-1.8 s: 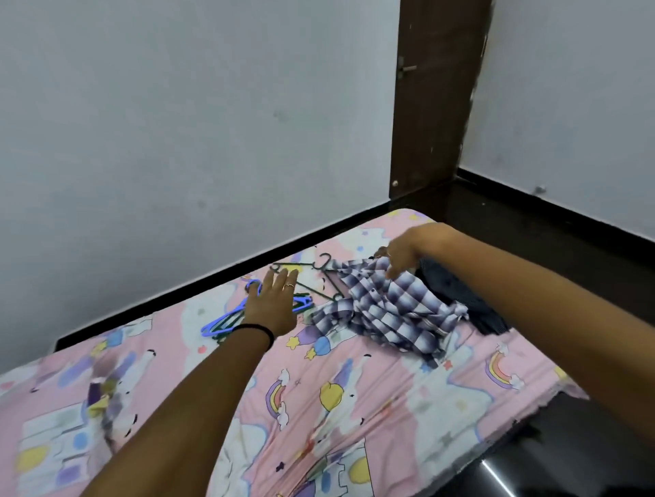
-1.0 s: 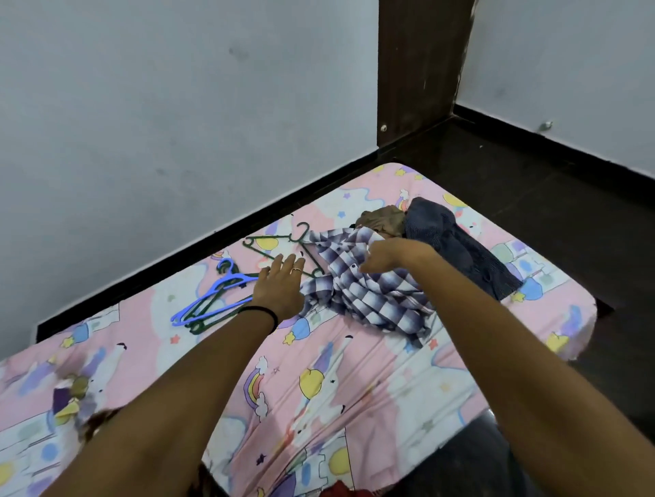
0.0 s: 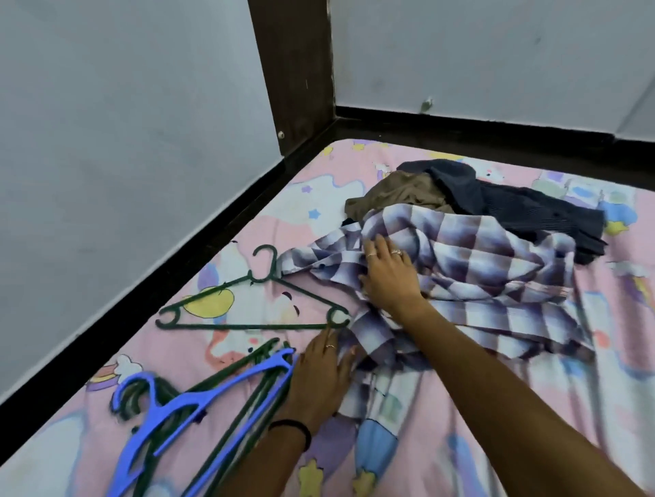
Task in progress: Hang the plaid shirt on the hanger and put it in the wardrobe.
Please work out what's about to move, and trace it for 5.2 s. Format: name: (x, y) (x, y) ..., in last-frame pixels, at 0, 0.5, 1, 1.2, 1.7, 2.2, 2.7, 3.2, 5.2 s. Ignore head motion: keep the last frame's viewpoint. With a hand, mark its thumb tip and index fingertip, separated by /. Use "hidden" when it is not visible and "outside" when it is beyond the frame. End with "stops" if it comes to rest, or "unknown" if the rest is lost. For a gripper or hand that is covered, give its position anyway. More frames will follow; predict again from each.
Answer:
purple and white plaid shirt: (455, 282) (414, 291) (495, 337) outside hidden hidden hidden hidden hidden
left hand: (357, 347)/(336, 326) (301, 319)/(298, 310) (387, 409)/(378, 367) (482, 429)/(339, 288) unknown
right hand: (362, 273)/(368, 238) (363, 219)/(371, 235) unknown

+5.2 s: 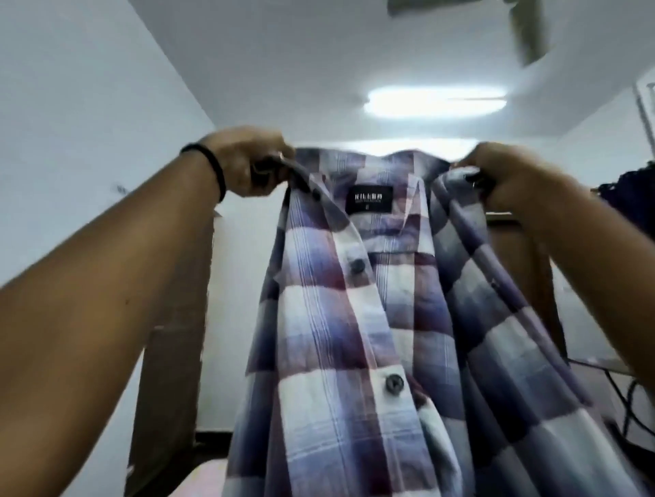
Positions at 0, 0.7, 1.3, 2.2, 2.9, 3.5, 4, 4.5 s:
purple and white plaid shirt: (399, 348) outside outside outside outside outside outside outside
left hand: (288, 170)/(280, 163) outside outside outside outside outside outside outside
right hand: (448, 187)/(459, 165) outside outside outside outside outside outside outside

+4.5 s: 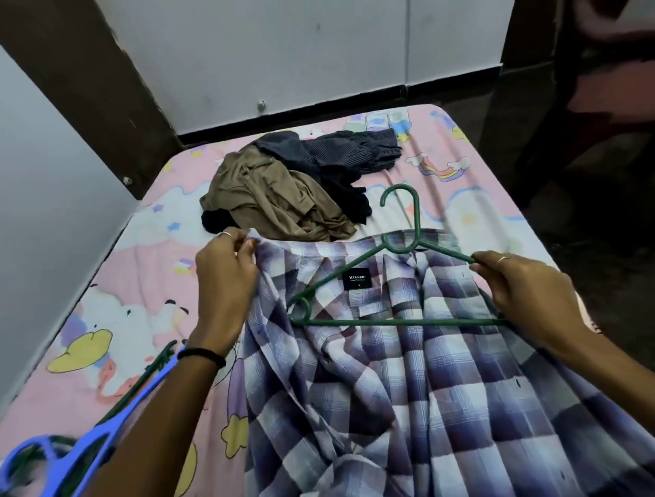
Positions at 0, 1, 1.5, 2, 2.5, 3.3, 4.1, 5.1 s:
purple and white plaid shirt: (394, 384) (402, 385) (397, 379) (392, 378) (389, 376) (415, 361) (410, 399) hidden
green plastic hanger: (401, 279) (355, 278) (356, 285) (352, 284) (368, 281) (345, 315) (264, 131) hidden
left hand: (244, 239)/(250, 237) (346, 264)/(323, 248) (320, 258)/(321, 249) (320, 265)/(326, 239) (369, 261)/(364, 260) (346, 290)/(342, 314) (239, 8)/(237, 79) unknown
right hand: (474, 269)/(474, 256) (400, 251)/(397, 251) (478, 273)/(475, 265) (442, 289)/(453, 282) (457, 299)/(457, 290) (548, 200)/(518, 200) unknown

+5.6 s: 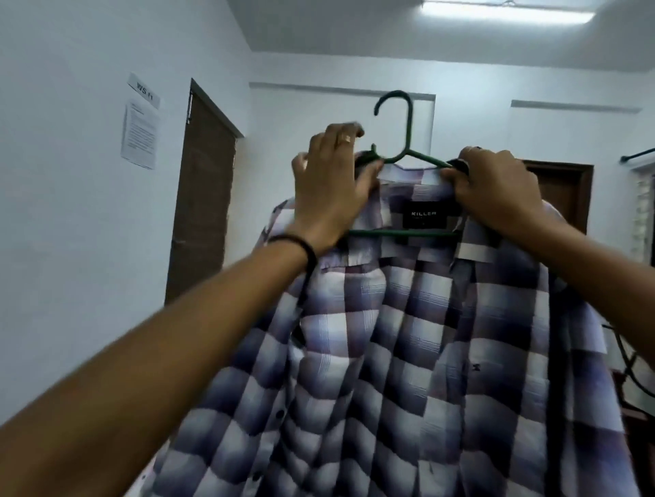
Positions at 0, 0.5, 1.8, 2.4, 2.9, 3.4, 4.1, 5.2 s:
purple and white plaid shirt: (404, 354) (466, 258) (447, 358) (474, 286) (441, 205) outside outside outside
green plastic hanger: (399, 190) (466, 46) (481, 154) (572, 7) outside (365, 425) outside outside
left hand: (377, 166)/(363, 145) (394, 204)/(365, 220) (359, 194)/(350, 215) (310, 146)/(266, 135) outside outside outside/(303, 487) outside
right hand: (447, 166)/(463, 174) (543, 7)/outside (558, 159)/(563, 137) outside outside (407, 408)/(411, 407) outside outside

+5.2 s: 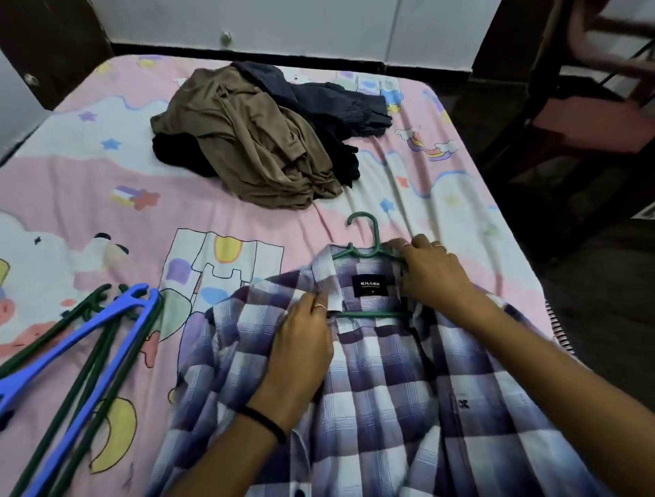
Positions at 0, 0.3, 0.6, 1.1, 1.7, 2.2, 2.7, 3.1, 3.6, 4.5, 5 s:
purple and white plaid shirt: (374, 400) (377, 403) (371, 400) (367, 389) (363, 389) (373, 387) (376, 387) (363, 393) (368, 407) (357, 398) (360, 392)
left hand: (326, 317)/(326, 284) (339, 298)/(326, 276) (345, 310)/(337, 275) (332, 291)/(324, 279) (354, 300)/(353, 305) (347, 302)/(353, 301) (361, 301)/(370, 298) (358, 305)/(364, 299) (359, 301)/(365, 298) (353, 294)/(355, 293) (363, 286)/(365, 290)
right hand: (406, 273)/(393, 243) (444, 303)/(454, 313) (382, 321)/(386, 313) (403, 305)/(410, 292) (391, 290)/(394, 306) (383, 309)/(389, 331) (378, 304)/(385, 311) (366, 308)/(371, 315) (366, 307)/(371, 311) (366, 298)/(357, 313) (365, 294)/(356, 297)

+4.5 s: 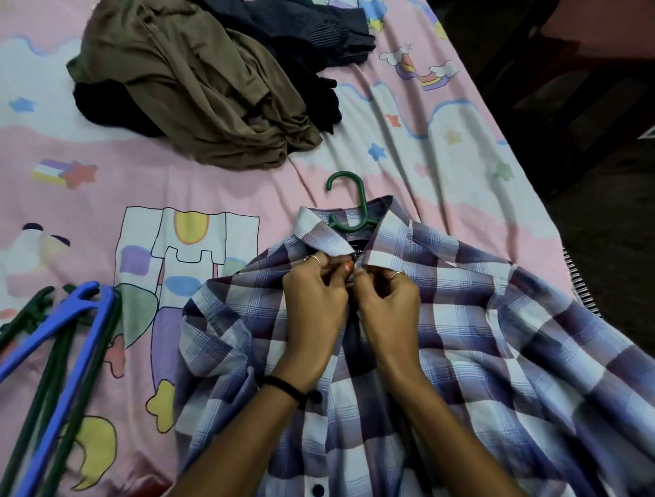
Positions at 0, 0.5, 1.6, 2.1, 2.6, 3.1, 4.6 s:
purple and white plaid shirt: (358, 379) (361, 375) (358, 372) (358, 374) (353, 375) (362, 372) (374, 395)
left hand: (344, 263)/(347, 262) (354, 255)/(358, 258) (339, 253)/(345, 251) (346, 250)/(344, 242) (347, 258)/(327, 245) (341, 253)/(324, 255) (327, 298)/(343, 295)
right hand: (359, 268)/(351, 286) (358, 263)/(348, 267) (350, 257)/(359, 265) (358, 251)/(361, 251) (352, 262)/(360, 265) (356, 263)/(362, 263) (385, 362)/(356, 354)

